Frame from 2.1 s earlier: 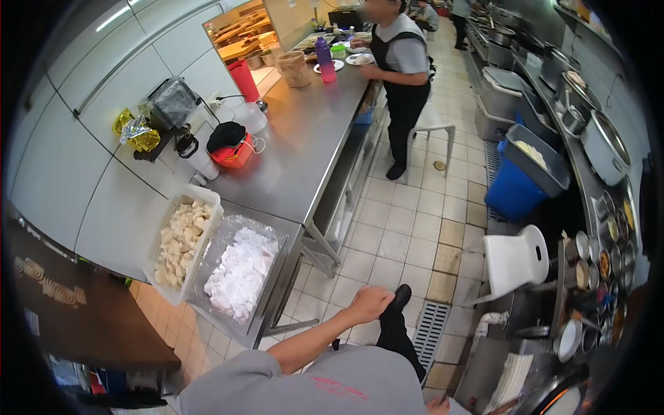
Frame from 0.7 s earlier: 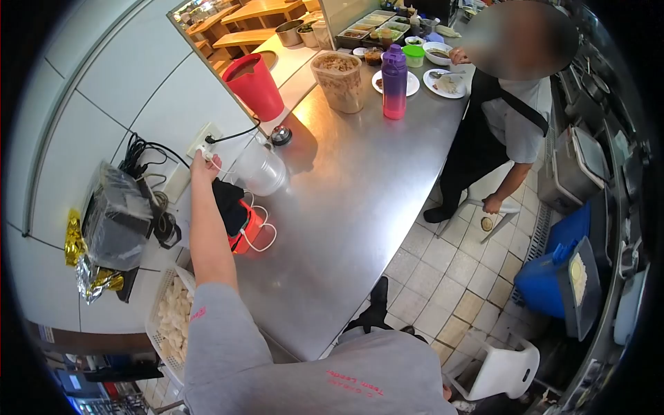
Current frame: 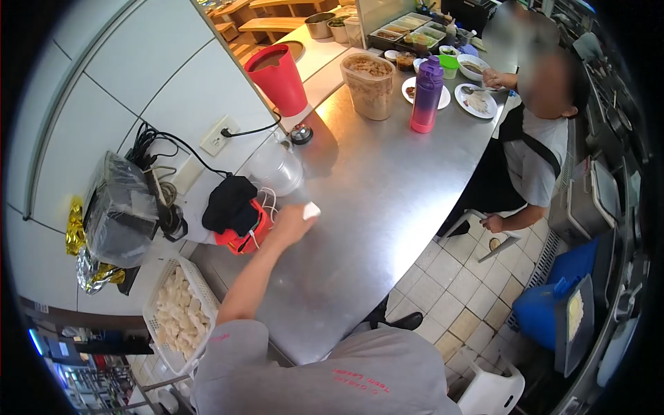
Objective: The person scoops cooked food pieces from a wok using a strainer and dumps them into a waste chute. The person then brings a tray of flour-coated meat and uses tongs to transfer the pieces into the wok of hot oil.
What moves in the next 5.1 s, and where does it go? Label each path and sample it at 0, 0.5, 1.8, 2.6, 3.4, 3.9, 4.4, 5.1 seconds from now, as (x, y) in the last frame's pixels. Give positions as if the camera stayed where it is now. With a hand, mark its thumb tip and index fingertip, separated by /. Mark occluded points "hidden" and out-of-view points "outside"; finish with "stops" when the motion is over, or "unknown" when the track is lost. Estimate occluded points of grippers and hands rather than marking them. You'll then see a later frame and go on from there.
white USB charger with cable: (311, 211) (309, 228) stops
black power plug with cord: (227, 175) (220, 168) (215, 148) (213, 154) (215, 147) stops
left hand: (312, 215)/(304, 210) (239, 172)/(237, 172) (219, 156)/(217, 162) (221, 147)/(221, 149) (163, 201)/(143, 185) (150, 226)/(111, 214) (137, 220)/(109, 207) (137, 218)/(108, 206)
right hand: (437, 377)/(438, 379) (442, 377)/(442, 378) (450, 327)/(451, 330) (455, 320)/(456, 323) (461, 305)/(463, 307) (463, 309)/(464, 311) (463, 320)/(464, 321) (463, 328)/(464, 329)

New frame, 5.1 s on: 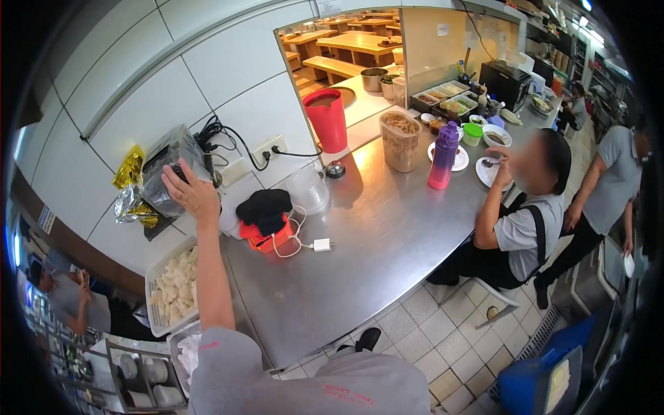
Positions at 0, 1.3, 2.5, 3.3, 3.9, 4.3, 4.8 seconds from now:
left hand: (196, 179)/(181, 158) (309, 205)/(289, 187) outside unknown
right hand: (438, 373)/(439, 376) outside outside outside unknown

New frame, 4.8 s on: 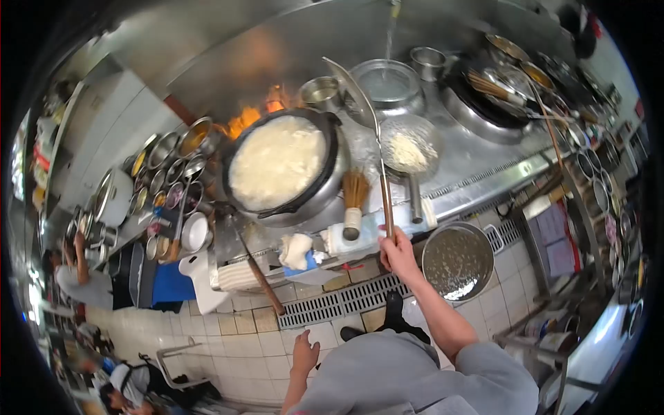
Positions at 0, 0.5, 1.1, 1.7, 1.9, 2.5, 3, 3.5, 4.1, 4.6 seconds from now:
mesh strainer with wooden handle: (353, 91) (311, 119) (299, 150) (281, 144) (272, 141) (261, 118) (368, 105) (411, 133) (294, 122) (289, 147)
left hand: (318, 345)/(308, 332) (323, 390)/(317, 387) (311, 381)/(307, 376) (330, 393)/(325, 390) (327, 392)/(322, 390) (321, 386)/(316, 381) (321, 380)/(315, 375) (317, 379)/(312, 373) (328, 388)/(321, 382) (338, 391)/(334, 386)
right hand: (383, 237)/(383, 230) (328, 195)/(330, 193) (305, 205)/(306, 212) (291, 194)/(295, 201) (283, 203)/(289, 204) (279, 196)/(282, 194) (393, 219)/(393, 207) (433, 219)/(439, 198) (329, 168)/(328, 167) (335, 172)/(332, 175)

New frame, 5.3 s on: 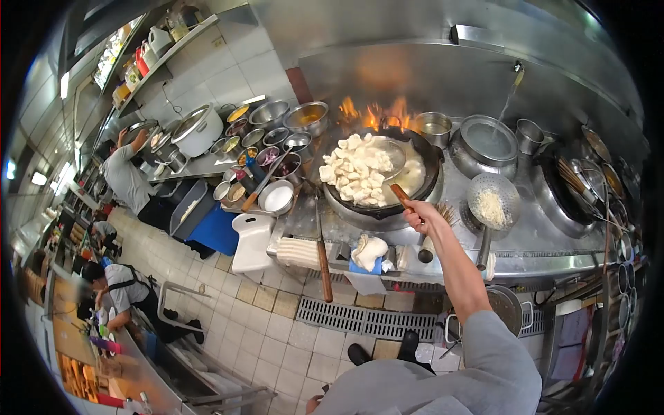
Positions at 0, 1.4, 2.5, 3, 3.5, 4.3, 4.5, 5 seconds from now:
mesh strainer with wooden handle: (382, 160) (458, 158) (325, 169) (340, 151) (375, 153) (386, 163) (390, 162) (492, 145)
left hand: (322, 397)/(318, 389) (315, 381)/(315, 373) (324, 393)/(323, 387) (324, 387)/(324, 380) (317, 383)/(319, 376) (304, 375)/(307, 369) (317, 368)/(320, 362) (406, 313)/(406, 295)
right hand: (407, 200)/(409, 207) (474, 262)/(479, 248) (369, 239)/(373, 227) (372, 209)/(374, 202) (395, 222)/(402, 203) (396, 252)/(411, 233) (397, 245)/(409, 225) (485, 262)/(501, 245)

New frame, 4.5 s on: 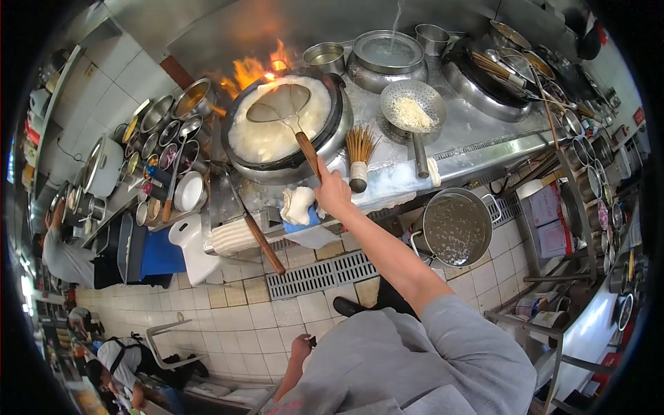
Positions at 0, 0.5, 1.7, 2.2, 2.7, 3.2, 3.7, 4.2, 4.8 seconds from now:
mesh strainer with wooden handle: (279, 103) (389, 45) (427, 64) (282, 46) (299, 68) (282, 92) (275, 95) (244, 71) (386, 60)
left hand: (311, 342)/(310, 334) (366, 250)/(358, 232) (425, 171)/(417, 172) (367, 262)/(358, 256) (352, 348)/(340, 351) (341, 346)/(330, 345) (340, 355)/(333, 352) (331, 354)/(327, 351) (315, 345)/(316, 340)
right hand: (321, 187)/(325, 161) (425, 168)/(436, 145) (479, 156)/(484, 137) (360, 72)/(354, 61) (370, 63)/(368, 68) (342, 106)/(345, 111) (332, 116)/(334, 118) (322, 102)/(319, 99) (444, 154)/(443, 137)

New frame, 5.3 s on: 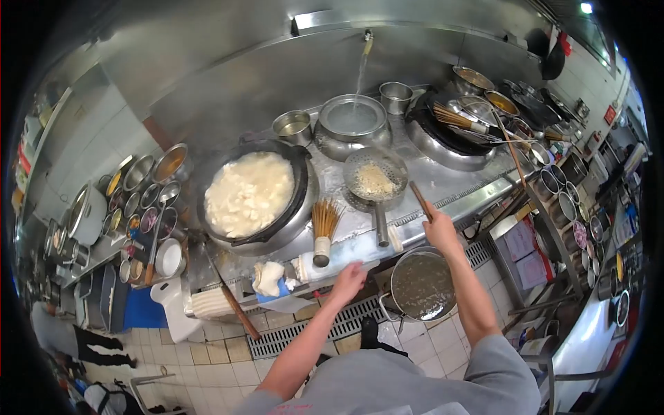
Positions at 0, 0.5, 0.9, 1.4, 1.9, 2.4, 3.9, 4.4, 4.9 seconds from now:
mesh strainer with wooden handle: (378, 169) (389, 172) (405, 122) (386, 170) (408, 154) (430, 183) hidden hidden hidden
perforated metal skimmer: (376, 174) (376, 173) (377, 166) (361, 173) (363, 164) (386, 173) hidden hidden hidden
left hand: (364, 273)/(361, 265) (393, 234)/(387, 232) (386, 221)/(385, 218) (363, 229)/(360, 227) (365, 219)/(361, 213) (367, 214)/(365, 215) outside unknown
right hand: (428, 222)/(428, 202) (454, 217)/(446, 199) (473, 211)/(475, 191) (432, 248)/(427, 249) (439, 245)/(432, 240) (427, 272)/(424, 274) unknown

